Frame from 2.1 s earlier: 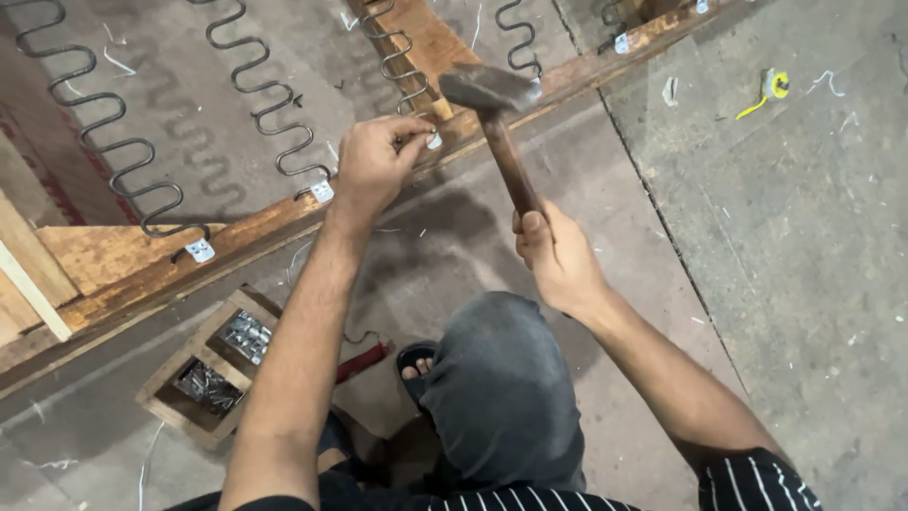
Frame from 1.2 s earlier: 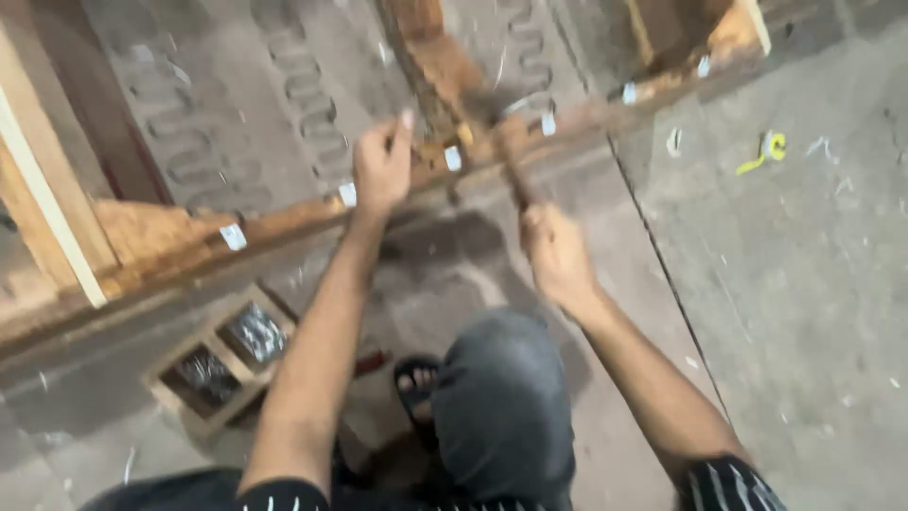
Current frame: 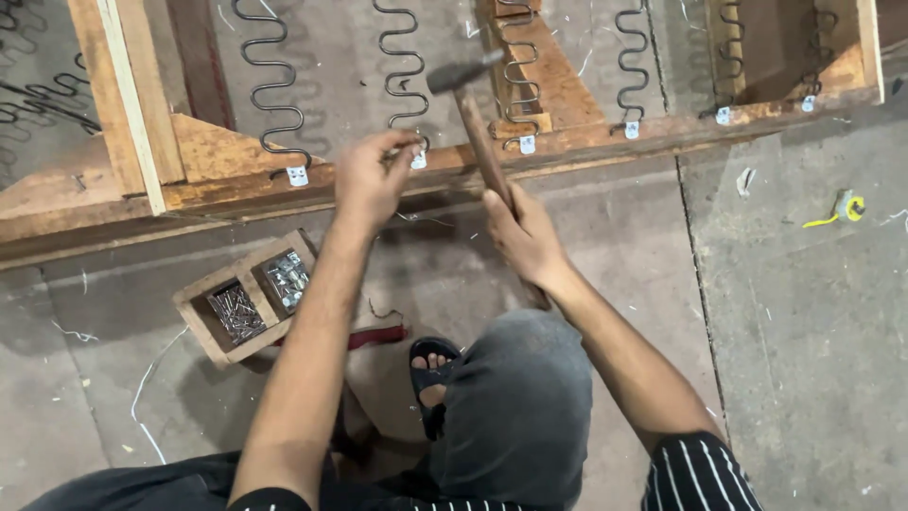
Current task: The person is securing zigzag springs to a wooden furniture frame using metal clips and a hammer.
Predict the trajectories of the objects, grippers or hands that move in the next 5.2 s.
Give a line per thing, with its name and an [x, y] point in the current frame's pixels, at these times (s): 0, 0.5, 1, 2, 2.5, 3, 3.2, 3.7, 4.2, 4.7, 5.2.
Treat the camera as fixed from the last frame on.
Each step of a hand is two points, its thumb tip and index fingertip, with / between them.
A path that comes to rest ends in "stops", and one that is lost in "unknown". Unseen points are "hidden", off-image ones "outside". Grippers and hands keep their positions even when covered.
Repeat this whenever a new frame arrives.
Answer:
hammer with wooden handle: [488, 163] [503, 179] [572, 147] [474, 187] [485, 160] [498, 171] [513, 185] [523, 189] [671, 140] [459, 183] [431, 153]
handful of nails: hidden hidden hidden [456, 208] hidden hidden hidden hidden hidden [440, 219] [404, 210]
left hand: [414, 145]/[414, 135] [422, 149]/[425, 139] [354, 108]/[364, 120] [423, 186]/[451, 186] [429, 201]/[442, 192] [429, 157]/[429, 147] [432, 157]/[430, 148] [399, 148]/[404, 142] [385, 146]/[394, 153] [410, 186]/[424, 174] [373, 194]/[395, 188]
right hand: [489, 195]/[476, 200] [531, 208]/[526, 233] [574, 207]/[548, 217] [470, 232]/[472, 224] [466, 208]/[470, 210] [511, 202]/[499, 210] [534, 216]/[520, 231] [546, 217]/[542, 232] [564, 221]/[552, 224] [452, 231]/[458, 225] [415, 210]/[418, 206]

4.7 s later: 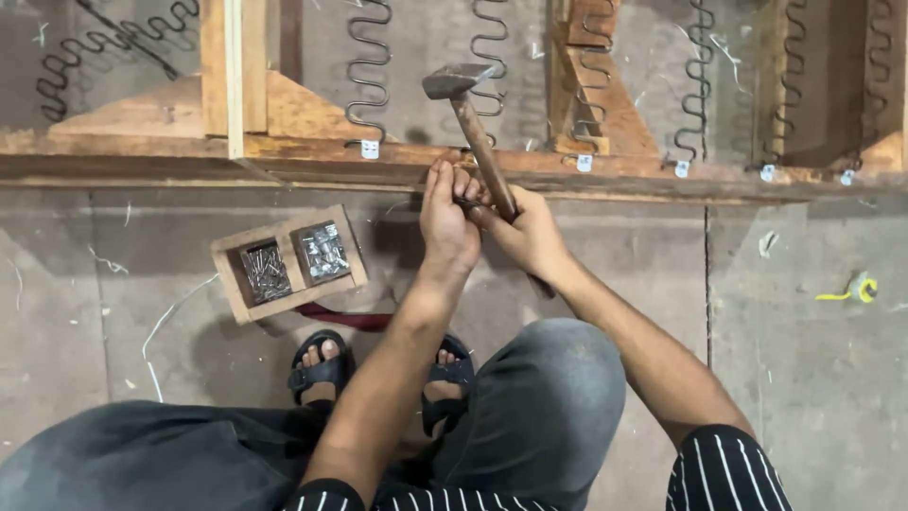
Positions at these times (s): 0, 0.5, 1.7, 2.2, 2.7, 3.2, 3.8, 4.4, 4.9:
hammer with wooden handle: [490, 168] [469, 133] [422, 146] [446, 128] [618, 53] [431, 167] [421, 130] [417, 130] [420, 121]
handful of nails: [465, 202] [432, 189] hidden hidden hidden hidden [401, 184] stops
left hand: [442, 165]/[457, 156] [406, 169]/[427, 166] [347, 123]/[347, 108] [350, 126]/[355, 115] [288, 90]/[300, 93] [326, 155]/[328, 149] [381, 166]/[389, 147] [373, 168]/[389, 145] [373, 167]/[388, 155]
right hand: [476, 213]/[482, 208] [445, 185]/[448, 183] [448, 169]/[450, 187] [474, 145]/[479, 177] [488, 145]/[478, 170] [440, 177]/[452, 208] [413, 182]/[420, 175] [410, 184]/[416, 178] [415, 173]/[421, 175]

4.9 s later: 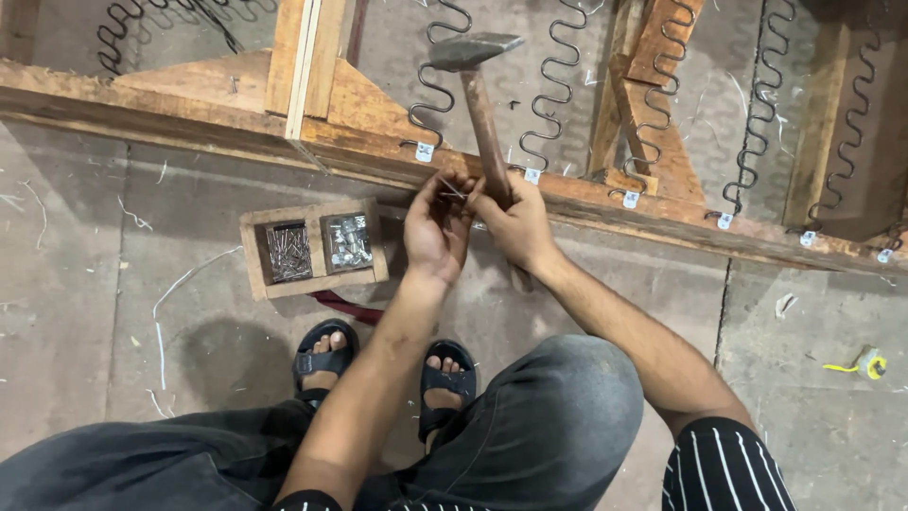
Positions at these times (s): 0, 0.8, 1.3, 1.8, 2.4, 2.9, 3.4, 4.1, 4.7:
hammer with wooden handle: [488, 149] [480, 157] [490, 168] [511, 183] [510, 204] [500, 230] [331, 90] [325, 32] [353, 43]
wooden two-compartment hardware box: [315, 247] [315, 247] [315, 247] [315, 247] [315, 247] [315, 247] [315, 247] [290, 254] [243, 233]
left hand: [429, 183]/[446, 175] [411, 134]/[409, 122] [415, 142]/[421, 129] [422, 148]/[424, 135] [378, 128]/[381, 126] [367, 122]/[371, 117] unknown
right hand: [474, 196]/[478, 199] [480, 190]/[484, 198] [510, 197]/[500, 210] [527, 200]/[527, 227] [545, 220]/[533, 241] [505, 238]/[517, 257] [333, 135]/[340, 134] [304, 35]/[315, 32] [338, 62]/[350, 59]

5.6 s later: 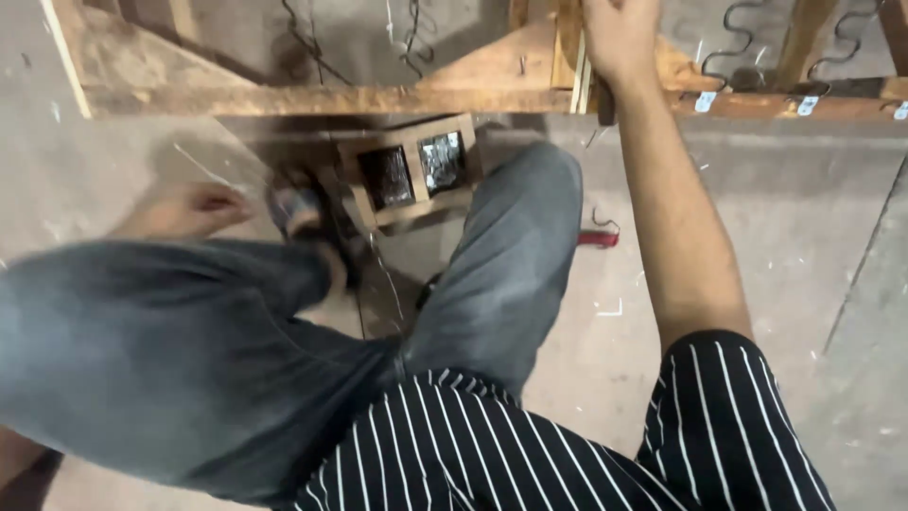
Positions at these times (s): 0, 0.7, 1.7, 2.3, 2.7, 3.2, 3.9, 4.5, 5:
hammer with wooden handle: [604, 92] outside outside outside outside outside outside outside outside
left hand: [252, 213]/[253, 215] [465, 172]/[453, 178] outside outside outside outside outside outside outside
right hand: outside outside [559, 22]/[570, 12] [554, 3]/[566, 0] outside outside outside outside outside

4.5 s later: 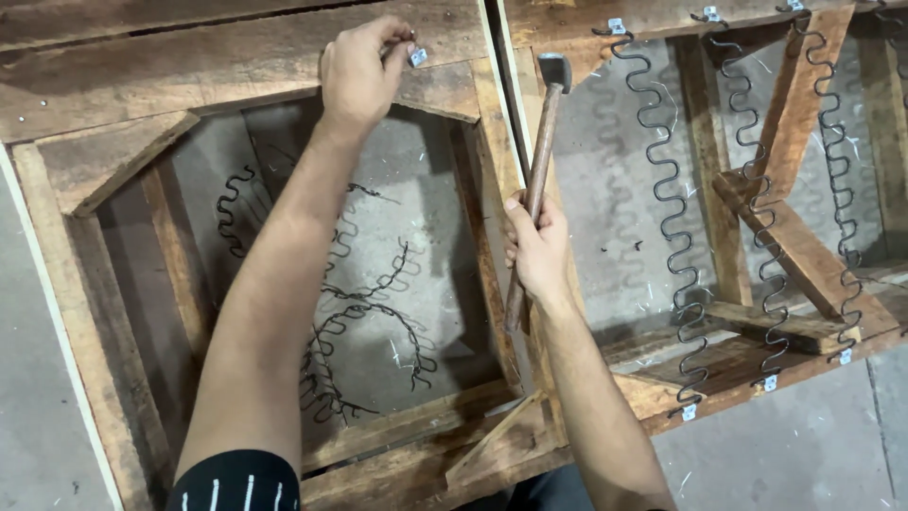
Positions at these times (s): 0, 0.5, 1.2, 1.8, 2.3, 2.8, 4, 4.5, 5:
hammer with wooden handle: [539, 170] [535, 165] [469, 112] [477, 95] [508, 81] [468, 77] [467, 84] [498, 71] [501, 38]
left hand: [405, 40]/[404, 26] [403, 42]/[400, 27] [402, 47]/[398, 37] [410, 64]/[388, 39] [415, 67]/[382, 33] [414, 67]/[379, 35] [409, 78]/[379, 49] [234, 312]/[226, 294] [128, 375]/[107, 389]
right hand: [509, 201]/[511, 206] [511, 200]/[513, 194] [467, 133]/[463, 165] [471, 111]/[472, 146] [479, 107]/[472, 139] [461, 107]/[461, 150] [466, 120]/[482, 121] [430, 205]/[454, 177] [426, 405]/[426, 397]

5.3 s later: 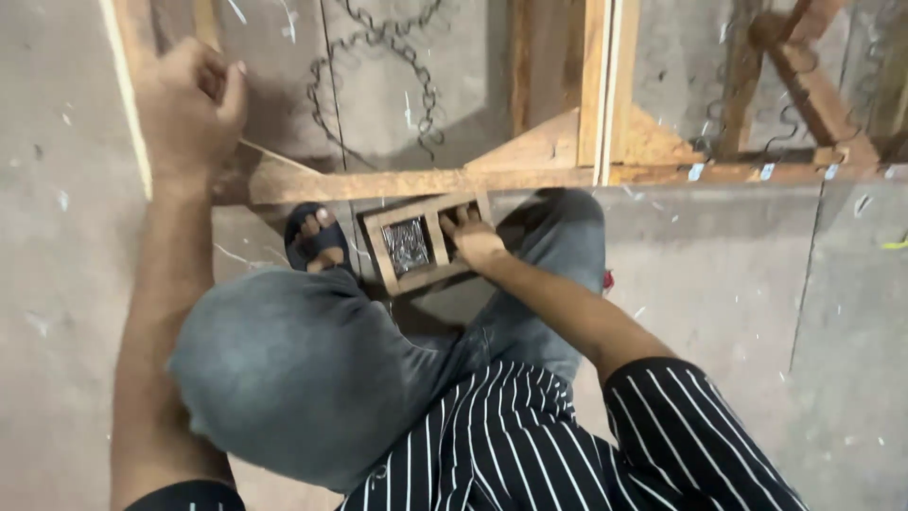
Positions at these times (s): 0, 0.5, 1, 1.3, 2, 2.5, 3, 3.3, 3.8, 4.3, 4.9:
handful of nails: hidden hidden hidden hidden [224, 77] outside outside outside outside outside outside
bunch of metal spring clips: hidden hidden hidden [472, 262] outside outside stops
left hand: [227, 74]/[217, 83] [228, 112]/[210, 114] [277, 144]/[263, 147] [244, 73]/[227, 84] [254, 61]/[239, 70] outside outside outside outside outside outside
right hand: [457, 242]/[443, 213] [464, 257]/[448, 236] [480, 253]/[473, 240] [479, 266]/[465, 245] outside outside outside outside outside outside outside

